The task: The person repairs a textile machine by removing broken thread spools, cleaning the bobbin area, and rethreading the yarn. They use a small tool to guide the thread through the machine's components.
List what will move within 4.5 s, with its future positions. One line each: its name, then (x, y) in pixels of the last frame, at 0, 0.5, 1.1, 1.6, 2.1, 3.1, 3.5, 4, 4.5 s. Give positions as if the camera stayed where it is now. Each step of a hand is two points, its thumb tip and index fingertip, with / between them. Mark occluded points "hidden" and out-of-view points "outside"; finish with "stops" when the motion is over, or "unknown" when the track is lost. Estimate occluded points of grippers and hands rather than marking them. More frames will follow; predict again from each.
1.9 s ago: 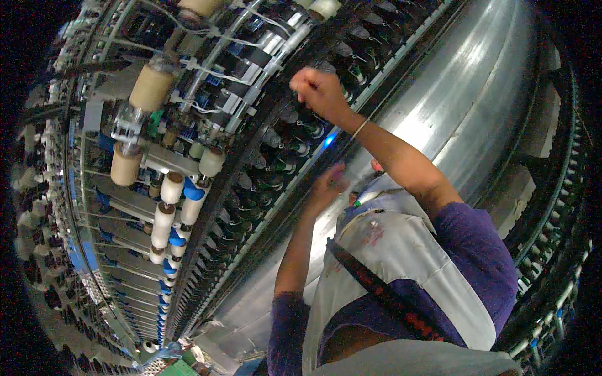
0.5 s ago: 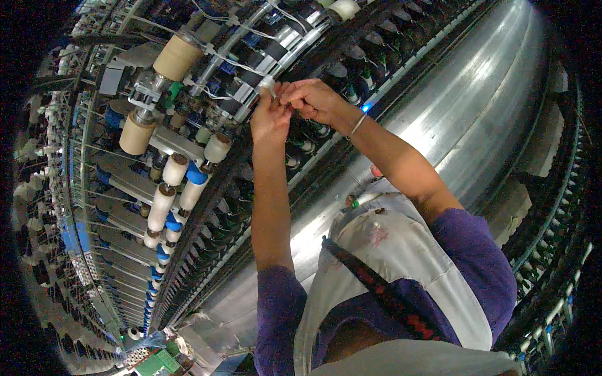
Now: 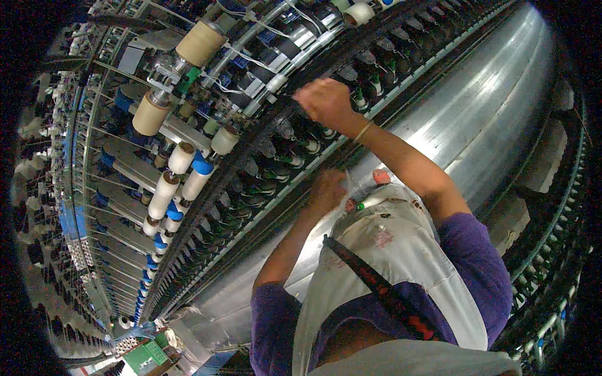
tuft of white waste fibre: hidden hidden (282, 80) (328, 155) hidden hidden hidden hidden hidden
left hand: (340, 186)/(343, 180) (337, 189)/(340, 186) (280, 83)/(287, 81) (339, 173)/(341, 173) (345, 214)/(346, 210) (301, 83)/(307, 68) (290, 49)/(300, 35) (294, 47)/(304, 34) (292, 53)/(303, 41)
right hand: (302, 96)/(302, 94) (308, 84)/(309, 84) (296, 85)/(294, 87) (355, 156)/(355, 153) (358, 231)/(357, 225) (345, 42)/(342, 34) (340, 41)/(330, 30) (375, 53)/(376, 47) (330, 39)/(337, 42)

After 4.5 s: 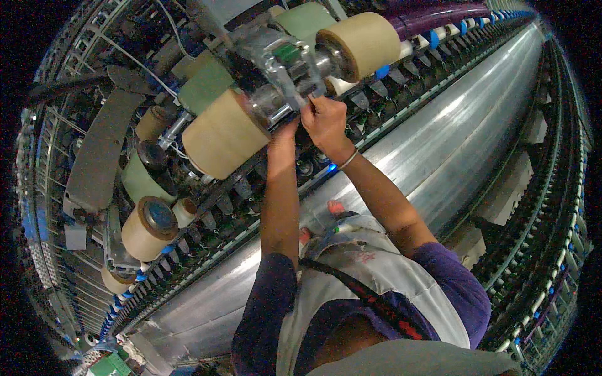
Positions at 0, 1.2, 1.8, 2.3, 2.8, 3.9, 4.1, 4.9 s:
grey roller pressure arm with blue handle: (116, 246) (116, 246) (116, 246) (116, 246) (124, 158) (168, 168) stops
grey roller pressure arm with blue handle: (280, 64) (280, 64) (280, 64) (280, 64) (280, 64) (268, 2) (267, 30) (243, 43)
left hand: (259, 94)/(273, 81) (262, 99)/(273, 85) (213, 150)/(202, 143) (247, 223)/(239, 211) (87, 83)/(87, 74) outside outside (329, 101)/(324, 86)
right hand: (302, 99)/(309, 104) (281, 102)/(278, 95) (320, 177)/(314, 170) (307, 186)/(304, 180) (301, 214)/(296, 210) (242, 213)/(223, 215) (336, 181)/(329, 178) (289, 132)/(274, 116)

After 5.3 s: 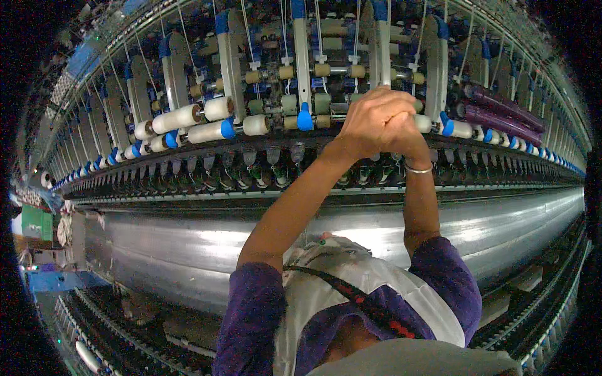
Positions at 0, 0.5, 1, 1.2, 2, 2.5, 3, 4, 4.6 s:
grey roller pressure arm with blue handle: (383, 61) (385, 75) (385, 75) (385, 75) hidden hidden hidden hidden hidden
left hand: (400, 115)/(408, 112) (284, 123)/(287, 111) (280, 107)/(277, 80) (300, 103)/(297, 97) (279, 287)/(278, 285) outside outside (255, 361)/(250, 363) outside
right hand: (376, 127)/(376, 122) (361, 156)/(365, 156) (324, 196)/(327, 194) (325, 213)/(327, 210) (259, 248)/(253, 248) (238, 299)/(235, 301) (218, 322)/(216, 325) outside (239, 336)/(238, 334)

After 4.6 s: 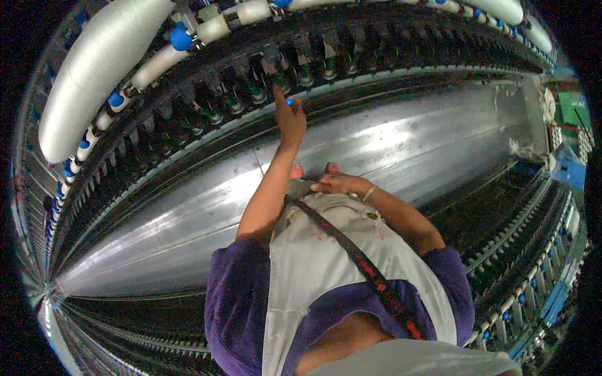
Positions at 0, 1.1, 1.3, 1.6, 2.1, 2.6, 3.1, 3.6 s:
green bobbin of white yarn: (281, 83) (240, 151) (251, 158) (273, 145) (304, 157) (300, 154) (187, 185) (198, 178)
left hand: (297, 100)/(278, 86) (166, 146)/(183, 152) (181, 140)/(193, 148) (246, 142)/(228, 133) (246, 153)/(256, 152) (298, 162)/(293, 147) (171, 177)/(174, 177) (192, 170)/(190, 171)
right hand: (316, 192)/(319, 189) (298, 103)/(297, 99) (295, 135)/(288, 126) (281, 160)/(277, 142) (305, 124)/(301, 127) (347, 58)/(345, 60) (296, 112)/(295, 92) (293, 98)/(292, 96)

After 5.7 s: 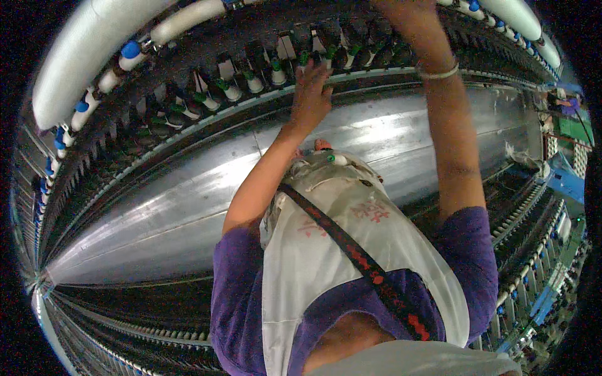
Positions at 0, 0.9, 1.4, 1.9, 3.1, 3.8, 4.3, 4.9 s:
green bobbin of white yarn: hidden hidden hidden hidden outside (281, 366) (283, 353) (289, 368)
left hand: (324, 90)/(326, 69) (310, 139)/(310, 132) (297, 178)/(295, 180) (241, 272)/(238, 271) outside outside/(309, 375) (320, 368)/(319, 364) outside
right hand: outside (323, 46)/(322, 38) (298, 145)/(290, 143) (210, 226)/(209, 225) (224, 336)/(226, 336) outside outside (224, 318)/(227, 320)

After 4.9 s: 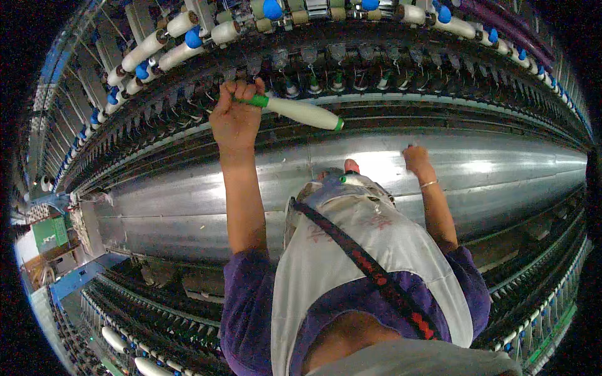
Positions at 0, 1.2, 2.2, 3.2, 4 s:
green bobbin of white yarn: (293, 110) (336, 163) (332, 155) (336, 149) (331, 138)
left hand: (220, 86)/(228, 92) (295, 125)/(306, 130) (321, 155)/(341, 163) (338, 159)/(339, 158) (339, 153)/(334, 146)
right hand: (400, 157)/(398, 148) (359, 128)/(352, 126) (368, 93)/(366, 93) (372, 90)/(374, 92) (369, 95)/(370, 95)

